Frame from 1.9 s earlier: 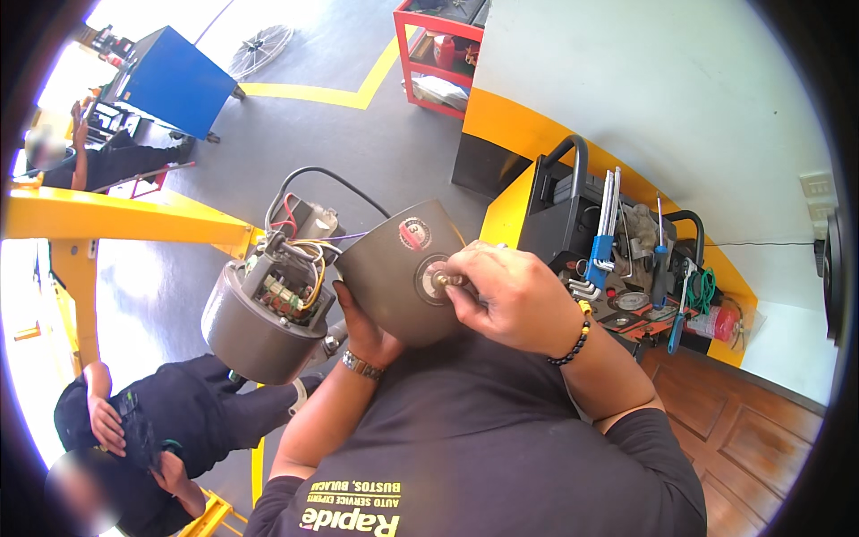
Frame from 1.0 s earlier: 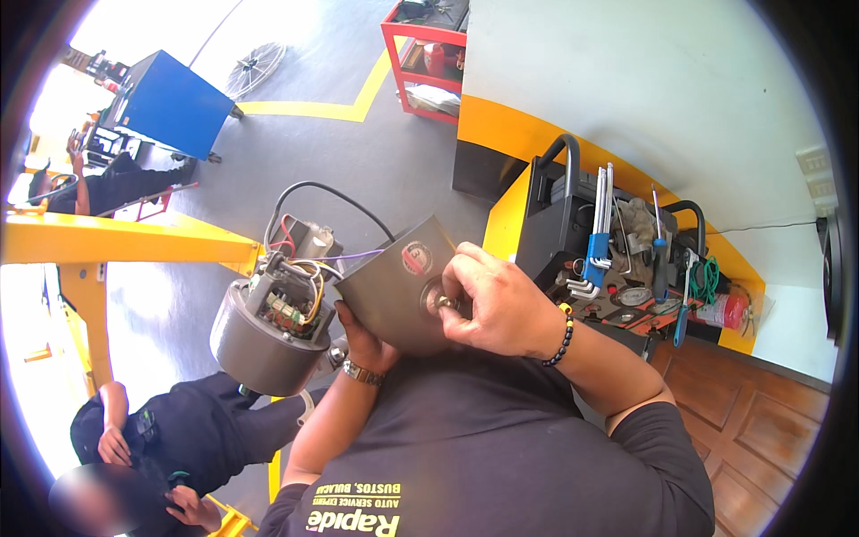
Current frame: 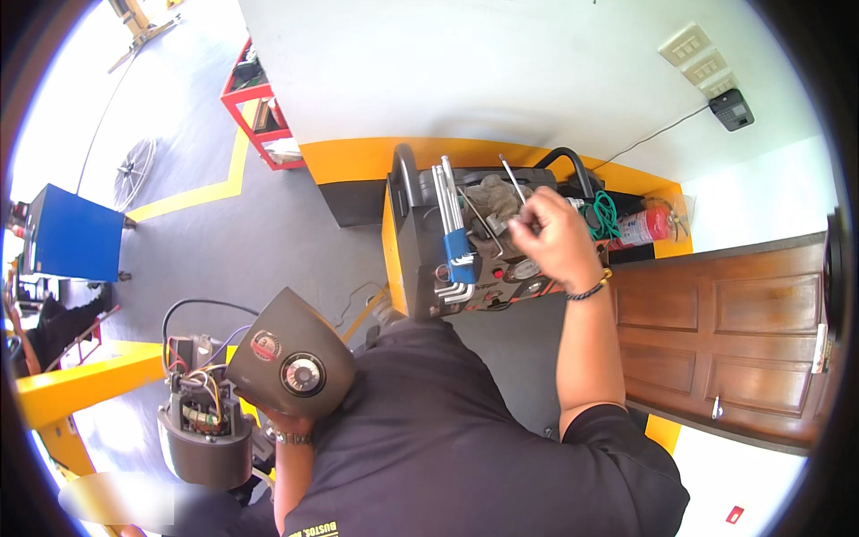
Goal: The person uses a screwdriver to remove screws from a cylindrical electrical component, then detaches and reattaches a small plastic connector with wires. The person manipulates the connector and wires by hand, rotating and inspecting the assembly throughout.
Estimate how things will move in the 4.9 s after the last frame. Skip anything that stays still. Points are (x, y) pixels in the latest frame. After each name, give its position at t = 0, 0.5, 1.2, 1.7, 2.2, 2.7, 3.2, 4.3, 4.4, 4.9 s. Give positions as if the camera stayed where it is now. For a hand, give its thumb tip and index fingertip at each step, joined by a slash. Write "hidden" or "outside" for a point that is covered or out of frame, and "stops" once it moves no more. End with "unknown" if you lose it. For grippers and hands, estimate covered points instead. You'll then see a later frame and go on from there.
gray plastic fan motor cover: (290, 360) (281, 363) (284, 369) (323, 353) (370, 323) (367, 303) (352, 301) (318, 316) (317, 314) (230, 323)
rotary switch with colored wires: hidden hidden hidden (278, 319) (278, 319) (260, 305) (179, 416) (153, 445) (154, 446) (163, 441)
right hand: (513, 224)/(529, 221) (519, 237)/(529, 231) (534, 201)/(529, 194) (357, 417)/(323, 281) (413, 380)/(375, 267) (406, 376)/(372, 264) (378, 357)/(359, 257) (331, 351)/(278, 307) (322, 344)/(275, 303) (265, 339)/(237, 311)

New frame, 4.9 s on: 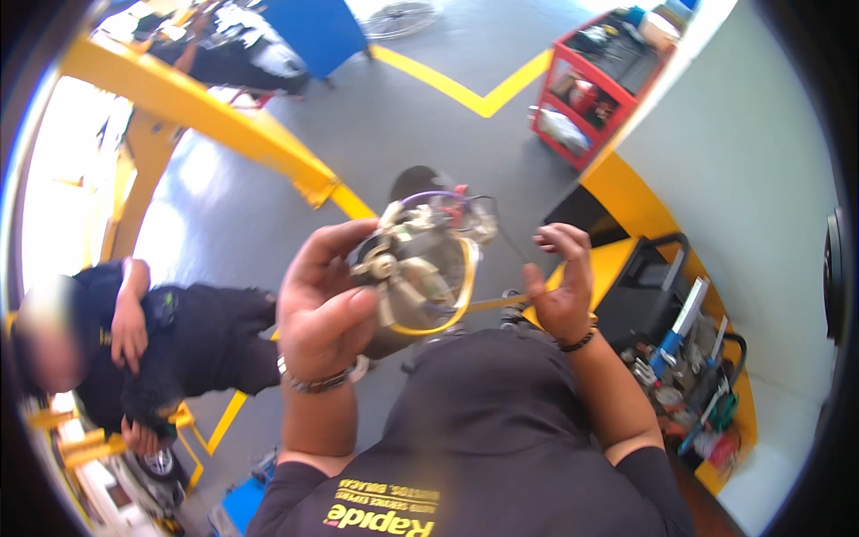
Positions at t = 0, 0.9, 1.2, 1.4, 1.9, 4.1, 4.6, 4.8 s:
rotary switch with colored wires: (383, 266) (346, 268) (367, 287) (366, 287) (393, 292) (558, 311) (560, 303) (570, 299)
round dark plastic switch knob: hidden hidden (695, 367) (703, 375) (693, 389) (541, 336) (550, 322) (561, 314)
left hand: (359, 299)/(365, 217) (316, 291)/(331, 216) (336, 313)/(357, 237) (331, 312)/(355, 235) (379, 304)/(375, 231) (553, 352)/(567, 316) (537, 330)/(566, 297) (546, 326)/(573, 290)
right hand: (524, 270)/(538, 233) (691, 379)/(706, 363) (688, 373)/(706, 358) (694, 378)/(711, 368) (674, 401)/(707, 379) (580, 330)/(551, 327) (700, 369)/(714, 364) (687, 392)/(707, 384)

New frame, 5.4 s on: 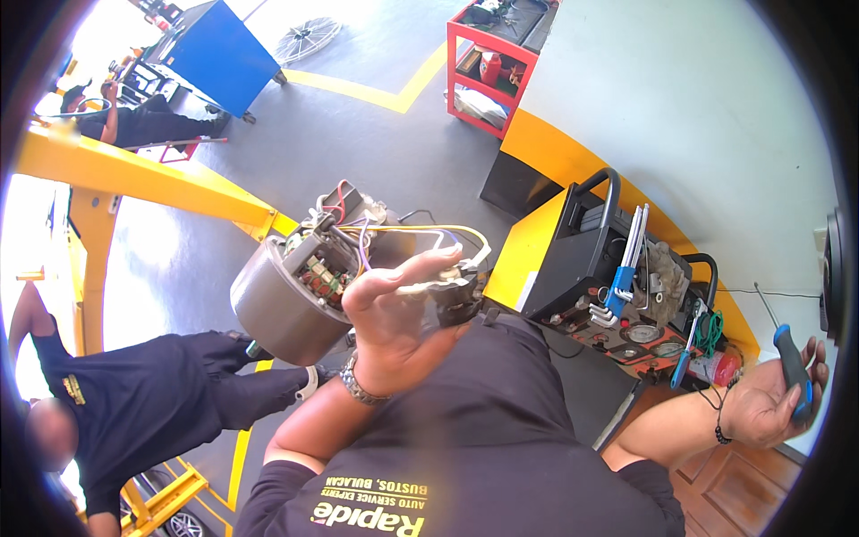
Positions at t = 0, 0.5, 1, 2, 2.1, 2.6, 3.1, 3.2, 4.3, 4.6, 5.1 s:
rotary switch with colored wires: (460, 285) (436, 326) (436, 324) (438, 353) (438, 353) (435, 350) (449, 319) (454, 315) stops
round dark plastic switch knob: (454, 310) (432, 346) (422, 339) (415, 372) (416, 371) (413, 368) (424, 336) (433, 335) (439, 336) (443, 338) (445, 331)
black and blue screwdriver: (788, 353) (495, 342) (488, 356) (483, 351) (483, 350) (488, 332) (493, 315) (495, 313) (480, 209) (478, 215) (448, 218)
left hand: (464, 330)/(398, 275) (446, 367)/(364, 299) (430, 370)/(404, 320) (423, 390)/(394, 361) (426, 389)/(394, 362) (438, 381)/(400, 346) (438, 356)/(410, 319) (444, 355)/(415, 316) (451, 354)/(421, 326) (451, 355)/(424, 329) (450, 345)/(426, 324)
right hand: (796, 383)/(811, 359) (452, 343)/(446, 308) (449, 348)/(455, 325) (471, 361)/(424, 328) (467, 362)/(421, 329) (468, 360)/(422, 327) (468, 337)/(433, 292) (472, 336)/(435, 291) (528, 70)/(453, 37) (515, 80)/(429, 47) (431, 187)/(392, 90)

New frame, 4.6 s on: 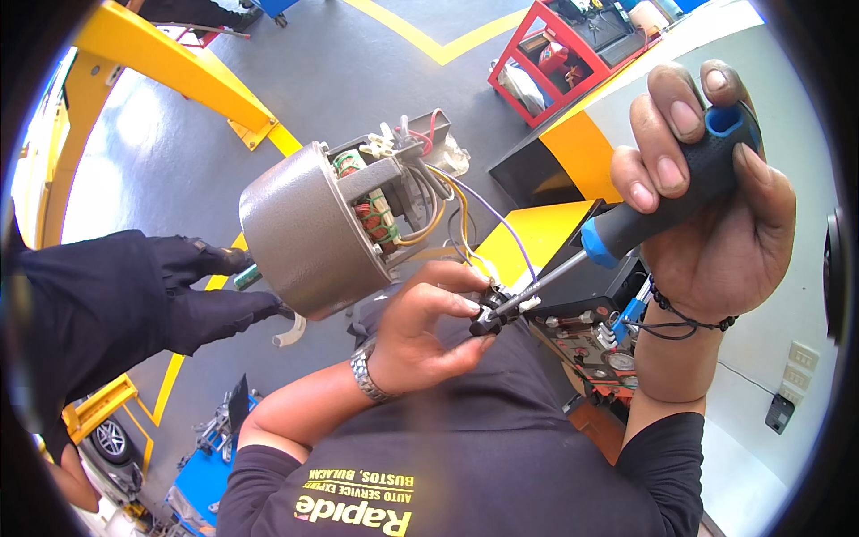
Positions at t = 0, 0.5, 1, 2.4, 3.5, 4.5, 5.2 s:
black and blue screwdriver: (625, 228) (616, 223) (632, 240) (646, 236) (669, 295) (672, 280) (678, 290)
right hand: (759, 168)/(696, 67) (681, 209)/(642, 69) (717, 257)/(672, 120) (731, 216)/(688, 92) (743, 332)/(747, 192) (767, 280)/(735, 160) (743, 321)/(740, 192)

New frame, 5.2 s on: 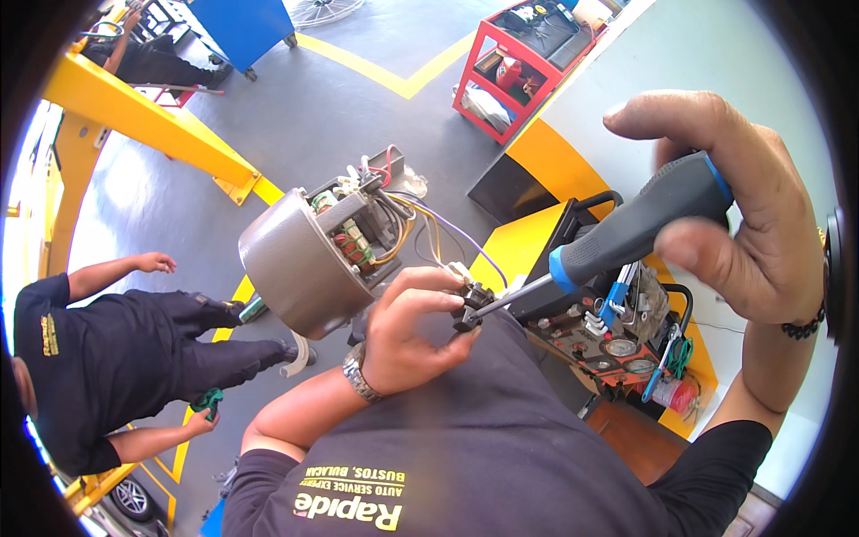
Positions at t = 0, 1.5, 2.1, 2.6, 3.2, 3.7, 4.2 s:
rotary switch with colored wires: (478, 299) (445, 298) (460, 285) (472, 294) (469, 321) (471, 342) (481, 329)
round dark plastic switch knob: (466, 321) (430, 313) (450, 302) (458, 312) hidden hidden hidden
black and blue screwdriver: (604, 246) (644, 252) (644, 312) (657, 309) stops
left hand: (469, 331)/(453, 301) (437, 325)/(425, 295) (453, 318)/(443, 286) (458, 331)/(450, 295) (447, 340)/(439, 314) (452, 338)/(471, 314) (460, 342)/(471, 308)
right hand: (674, 252)/(638, 141) (694, 281)/(699, 232) (638, 331)/(652, 326) (634, 337)/(639, 326) (461, 363)/(460, 298) (466, 381)/(462, 305) (474, 370)/(473, 295)

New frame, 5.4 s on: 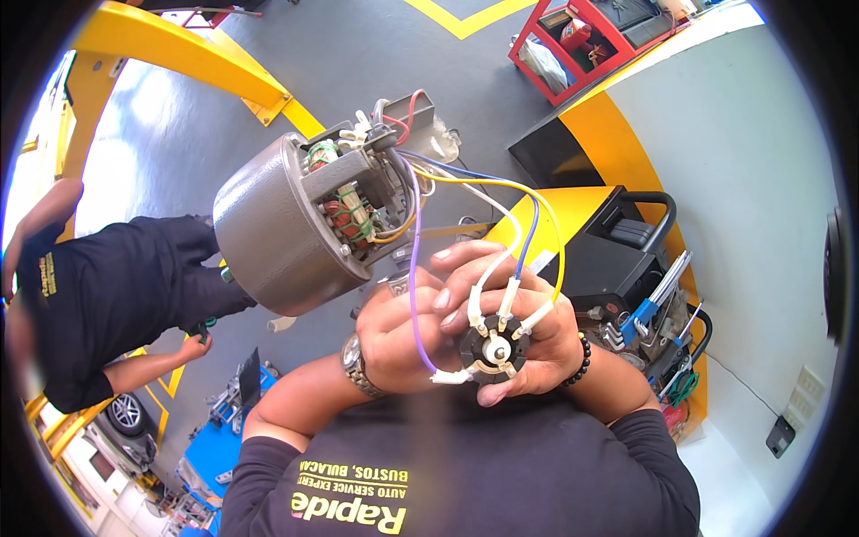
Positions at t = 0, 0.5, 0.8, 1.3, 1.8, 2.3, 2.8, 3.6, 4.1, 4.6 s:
rotary switch with colored wires: (495, 349) (482, 353) (559, 262) (597, 234) (556, 136) (489, 58) (485, 67) (494, 62) (504, 84) (513, 101)
left hand: (470, 329)/(463, 307) (463, 329)/(461, 306) (472, 387)/(451, 337) (512, 242)/(646, 186) (496, 160)/(580, 66) (460, 95)/outside (467, 113)/(486, 23) (484, 103)/(489, 30) (475, 133)/(512, 32) (451, 146)/(516, 48)
right hand: (474, 417)/(451, 324) (455, 408)/(440, 310) (561, 304)/(511, 210) (606, 269)/(612, 181) (614, 170)/(580, 78) (539, 69)/(469, 36) (538, 58)/(440, 43) (547, 84)/(461, 52) (479, 179)/(486, 76) (457, 205)/(493, 93)

